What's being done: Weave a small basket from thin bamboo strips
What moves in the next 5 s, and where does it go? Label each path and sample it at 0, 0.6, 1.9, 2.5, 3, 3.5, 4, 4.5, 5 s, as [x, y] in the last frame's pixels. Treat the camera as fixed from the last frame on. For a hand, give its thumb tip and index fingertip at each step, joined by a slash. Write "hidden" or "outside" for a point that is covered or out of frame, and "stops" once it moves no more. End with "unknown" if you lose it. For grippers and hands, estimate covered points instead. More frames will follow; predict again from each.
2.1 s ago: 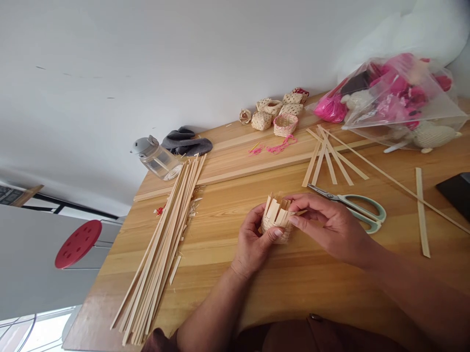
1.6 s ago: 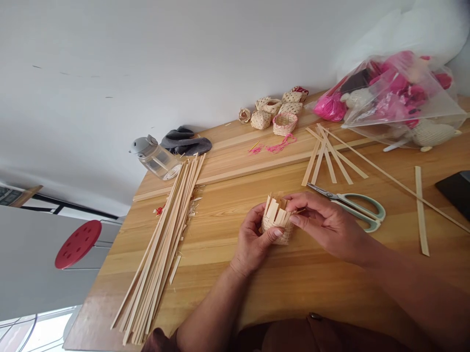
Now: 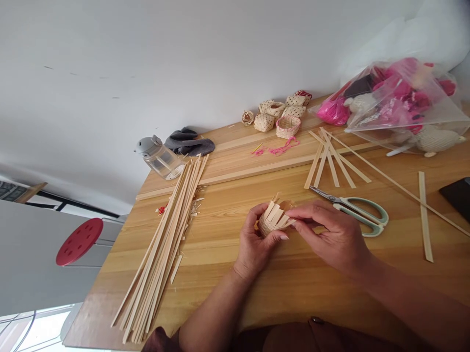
small unfinished woven bamboo basket: [275, 219] [275, 216] [275, 218] [274, 217] [272, 219] [272, 213] [265, 214] [272, 217] [277, 220]
left hand: [289, 237]/[270, 206] [288, 231]/[268, 205] [283, 227]/[271, 205] [284, 225]/[271, 204] [279, 227]/[268, 209] [275, 221]/[267, 205] [274, 222]/[260, 208] [290, 232]/[268, 205] [293, 235]/[272, 206]
right hand: [298, 217]/[289, 216] [291, 220]/[289, 216] [294, 223]/[290, 225] [292, 227]/[286, 223] [290, 235]/[280, 234] [290, 234]/[278, 233] [287, 240]/[271, 237] [289, 226]/[280, 222] [290, 222]/[288, 226]

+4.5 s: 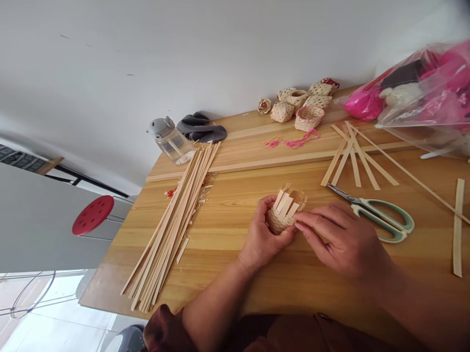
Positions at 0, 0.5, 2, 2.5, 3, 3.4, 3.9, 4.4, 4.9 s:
small unfinished woven bamboo basket: [285, 211] [290, 215] [297, 218] [294, 216] [294, 217] [293, 219] [295, 221] [295, 220] [290, 217]
left hand: [303, 228]/[280, 199] [306, 232]/[286, 200] [303, 241]/[287, 192] [303, 235]/[290, 195] [304, 231]/[290, 196] [313, 236]/[295, 200] [309, 237]/[296, 200] [308, 235]/[294, 202] [295, 226]/[285, 198]
right hand: [302, 223]/[294, 217] [305, 219]/[302, 222] [308, 219]/[306, 219] [310, 219]/[305, 218] [315, 222]/[311, 222] [308, 224]/[305, 221] [308, 223]/[306, 223] [315, 226]/[313, 230] [306, 245]/[294, 243]

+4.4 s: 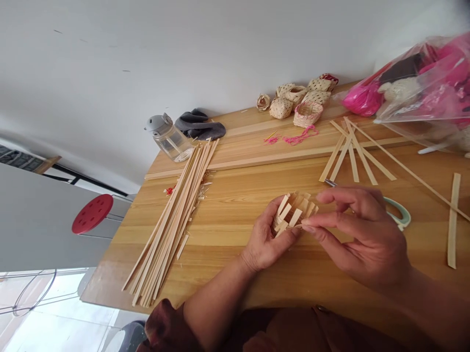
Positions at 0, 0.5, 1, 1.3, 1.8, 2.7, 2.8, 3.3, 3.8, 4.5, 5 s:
small unfinished woven bamboo basket: [293, 215] [288, 212] [285, 208] [282, 206] [289, 211] [288, 207] [288, 207] [291, 212] stops
left hand: [306, 229]/[293, 197] [294, 221]/[283, 194] unknown
right hand: [313, 220]/[311, 224] [304, 239]/[292, 236] [302, 237]/[290, 235] [298, 237]/[283, 235] [303, 226]/[299, 225] [302, 219]/[292, 207] [301, 220]/[291, 209] [301, 221]/[295, 223] [302, 223]/[298, 230] [296, 221]/[301, 231] [302, 220]/[297, 227]

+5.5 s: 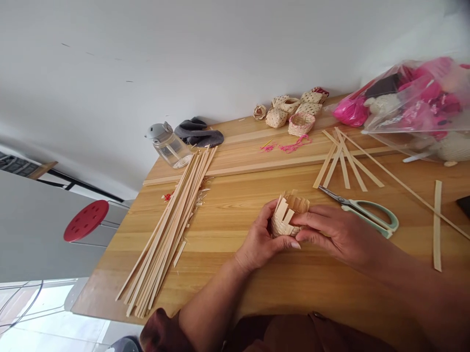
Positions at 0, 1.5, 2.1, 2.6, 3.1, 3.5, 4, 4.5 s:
small unfinished woven bamboo basket: [288, 216] [304, 216] [306, 222] [332, 282] outside outside outside outside
left hand: [305, 247]/[286, 201] [299, 242]/[314, 224] [295, 234]/[305, 219] [322, 280]/[319, 248] outside/[317, 305] outside outside outside
right hand: [298, 232]/[292, 226] [311, 234]/[310, 240] [321, 229]/[315, 229] [328, 255]/[332, 265] [339, 344]/[329, 318] outside outside outside

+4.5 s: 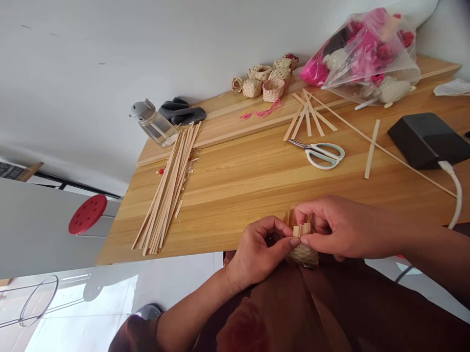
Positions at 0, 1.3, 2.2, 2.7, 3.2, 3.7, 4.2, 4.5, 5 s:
left hand: [308, 244]/[291, 240] [305, 246]/[290, 232] [296, 252]/[303, 247] [295, 254]/[301, 242] [299, 254]/[298, 243] [295, 259]/[300, 248] [304, 258]/[299, 248] [306, 264]/[305, 250] [306, 262]/[301, 249]
right hand: [304, 246]/[306, 237] [297, 247]/[311, 244] [302, 241]/[313, 240] [301, 239]/[313, 237] [300, 241]/[310, 241] [298, 244]/[311, 243] [302, 248]/[314, 251] [309, 252]/[320, 258] [309, 251]/[327, 258]

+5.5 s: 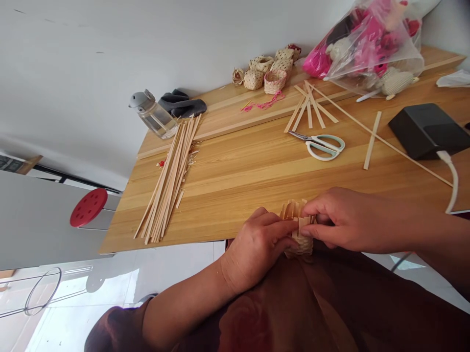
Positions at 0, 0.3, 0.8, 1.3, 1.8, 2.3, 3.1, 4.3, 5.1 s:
left hand: [300, 242]/[303, 230] [298, 242]/[303, 238] [291, 240]/[298, 245] [293, 235]/[297, 240] [302, 232]/[301, 233] [301, 229]/[297, 233] [293, 232]/[301, 235] [297, 236]/[305, 242] [295, 227]/[284, 234]
right hand: [306, 235]/[325, 241] [307, 237]/[327, 245] [310, 243]/[326, 250] [303, 235]/[314, 237] [306, 231]/[317, 232] [308, 231]/[326, 236] [306, 220]/[286, 208] unknown

